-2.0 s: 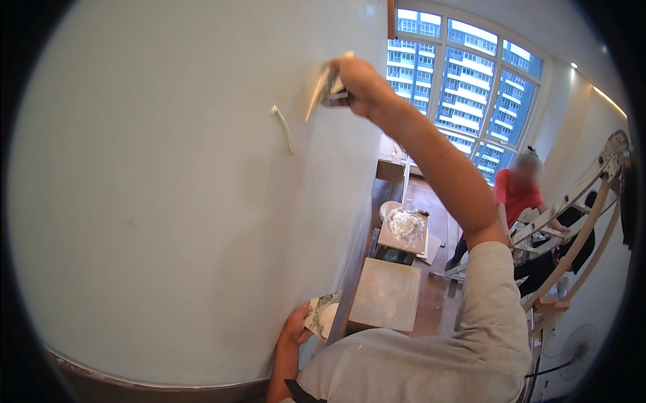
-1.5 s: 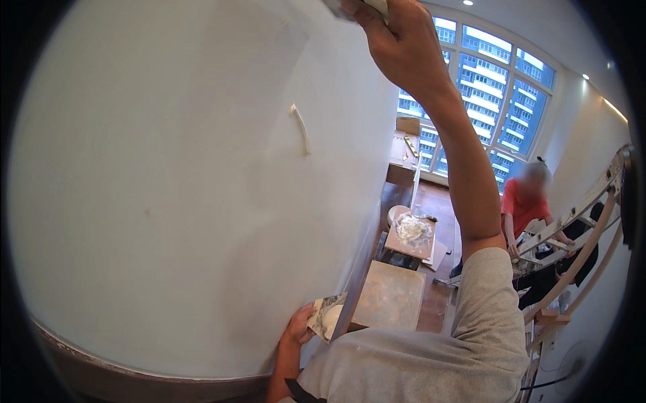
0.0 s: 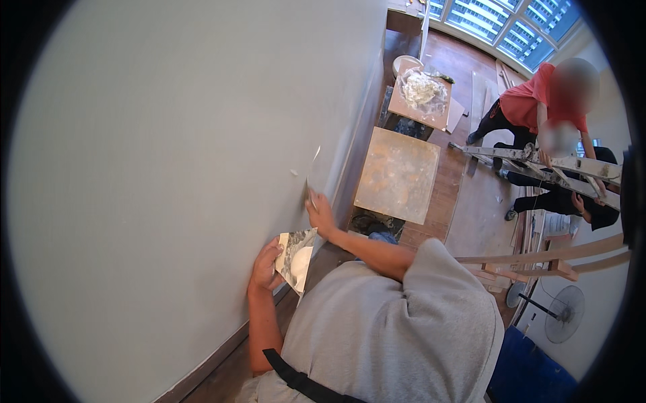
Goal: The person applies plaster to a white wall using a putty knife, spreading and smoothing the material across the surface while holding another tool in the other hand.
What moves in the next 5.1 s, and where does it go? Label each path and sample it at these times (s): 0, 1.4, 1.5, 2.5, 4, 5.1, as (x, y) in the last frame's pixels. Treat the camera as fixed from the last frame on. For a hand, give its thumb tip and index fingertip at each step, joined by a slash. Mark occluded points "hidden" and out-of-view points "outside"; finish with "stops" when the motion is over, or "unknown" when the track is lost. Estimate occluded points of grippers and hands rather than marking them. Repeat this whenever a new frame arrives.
putty knife: (310, 193) hidden hidden (310, 168) (368, 182) (322, 186)
putty knife: (295, 258) (304, 241) (304, 241) (296, 247) (357, 184) (214, 372)
left hand: (280, 247)/(292, 237) (287, 232)/(299, 227) (287, 232)/(299, 227) (282, 237)/(294, 227) (354, 144)/(350, 143) (213, 392)/(202, 386)

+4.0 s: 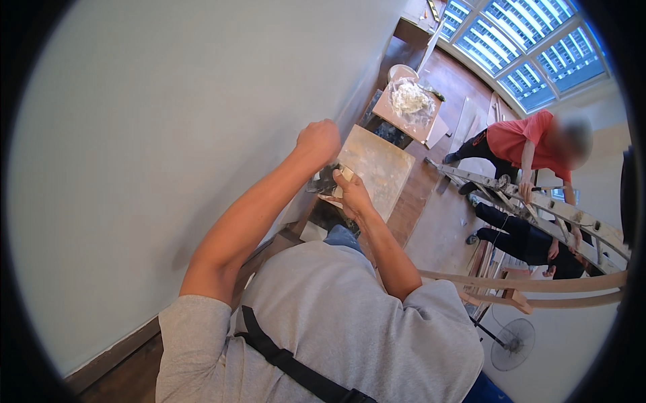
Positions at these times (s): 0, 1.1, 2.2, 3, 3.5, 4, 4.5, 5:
putty knife: (333, 178) (286, 173) hidden hidden hidden (197, 97) (284, 177) (294, 169)
putty knife: (322, 178) (153, 352) (159, 364) (152, 353) (150, 348) (159, 347) (159, 341) (166, 342)
left hand: (327, 136)/(323, 135) (151, 373)/(141, 366) (162, 382)/(151, 367) (158, 373)/(148, 359) (159, 372)/(146, 358) (160, 372)/(145, 354) (160, 366)/(144, 350) (168, 369)/(150, 353)
right hand: (336, 170)/(329, 168) (290, 163)/(287, 162) unknown

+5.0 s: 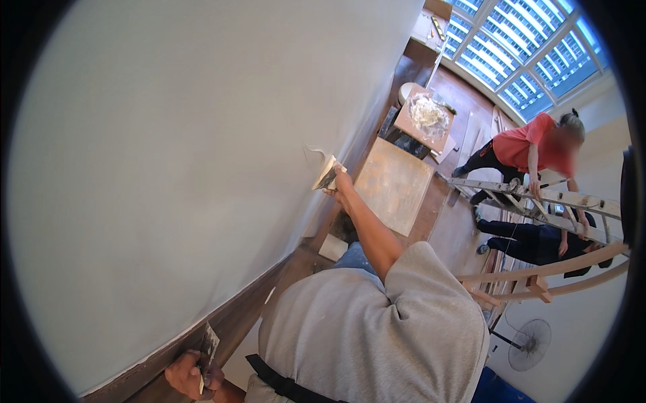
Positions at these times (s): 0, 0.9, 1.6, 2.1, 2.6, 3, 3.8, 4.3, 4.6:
putty knife: (328, 174) hidden outside outside (321, 170) (334, 165) hidden hidden hidden
putty knife: (208, 350) (217, 367) (201, 363) (203, 343) (201, 342) (202, 344) (216, 364) (218, 365) (214, 359)
left hand: (210, 384)/(185, 365) (218, 392)/(201, 378) (207, 391)/(192, 375) (202, 366)/(191, 366) (200, 368)/(189, 364) (208, 381)/(182, 364) (218, 389)/(201, 372) stops

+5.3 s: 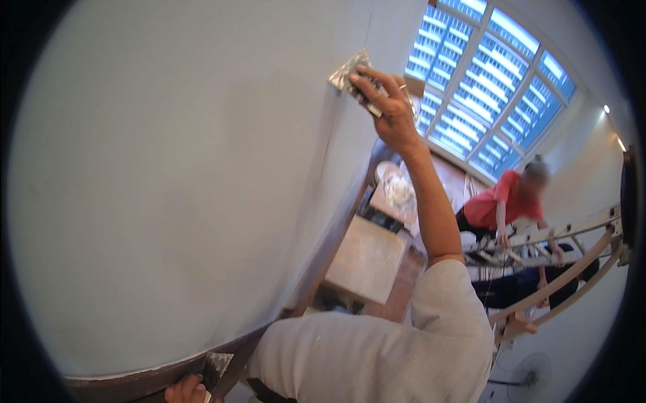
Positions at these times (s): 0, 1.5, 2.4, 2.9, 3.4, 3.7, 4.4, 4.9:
putty knife: (354, 79) (315, 224) hidden (284, 49) (307, 155) (303, 235) (302, 266) (318, 207)
putty knife: (216, 370) (218, 377) (223, 390) (217, 385) (224, 380) (223, 380) (217, 374) (221, 383)
left hand: (215, 395)/(198, 384) outside/(198, 388) outside/(208, 392) outside/(204, 392) outside/(204, 391) outside/(202, 392) outside/(198, 387) outside/(204, 393)
right hand: (373, 100)/(352, 78) (327, 210)/(316, 211) unknown

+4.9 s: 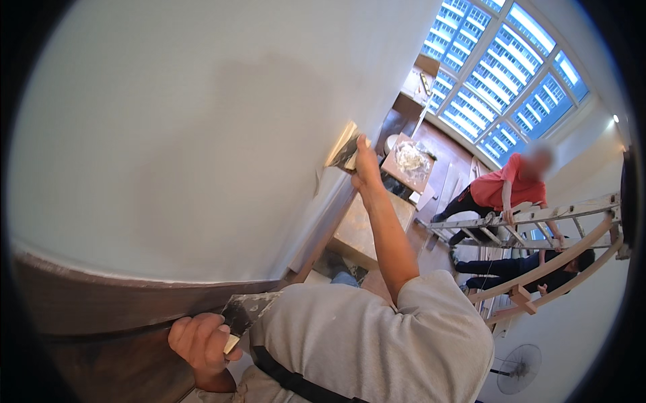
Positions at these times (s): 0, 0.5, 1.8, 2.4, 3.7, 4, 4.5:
putty knife: (346, 148) outside (335, 15) (321, 177) (325, 160) (338, 52) hidden
putty knife: (244, 313) (252, 321) (227, 308) (212, 319) (238, 314) (244, 327) (247, 332)
left hand: (242, 354)/(220, 329) (243, 356)/(229, 329) (228, 347)/(202, 333) (219, 349)/(189, 340) (231, 349)/(205, 328) (232, 359)/(210, 333) (236, 363)/(213, 334)

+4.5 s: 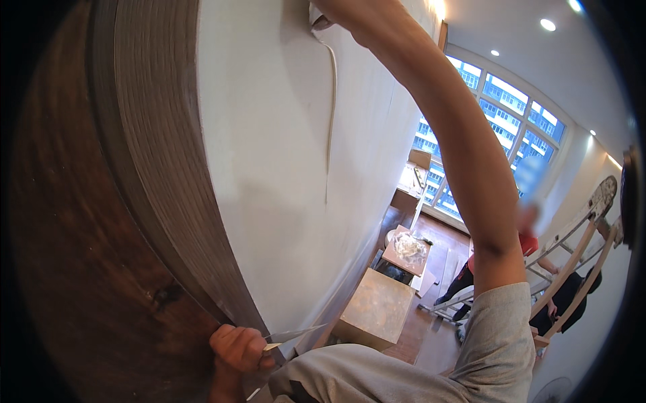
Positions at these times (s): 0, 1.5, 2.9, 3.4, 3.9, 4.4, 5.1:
putty knife: (319, 15) (306, 302) (349, 75) (330, 181) (319, 238) (296, 318) (316, 279)
putty knife: (289, 337) (270, 335) (295, 344) (286, 345) (282, 339) stops
left hand: (277, 361)/(256, 343) (264, 341)/(248, 339) (268, 363)/(254, 347) (269, 365)/(254, 347) (274, 357)/(254, 345) stops
right hand: outside (301, 309)/(307, 300) (323, 8)/(320, 48) (342, 1)/outside (333, 254)/(313, 235) (291, 321)/(299, 311) (328, 265)/(315, 270)

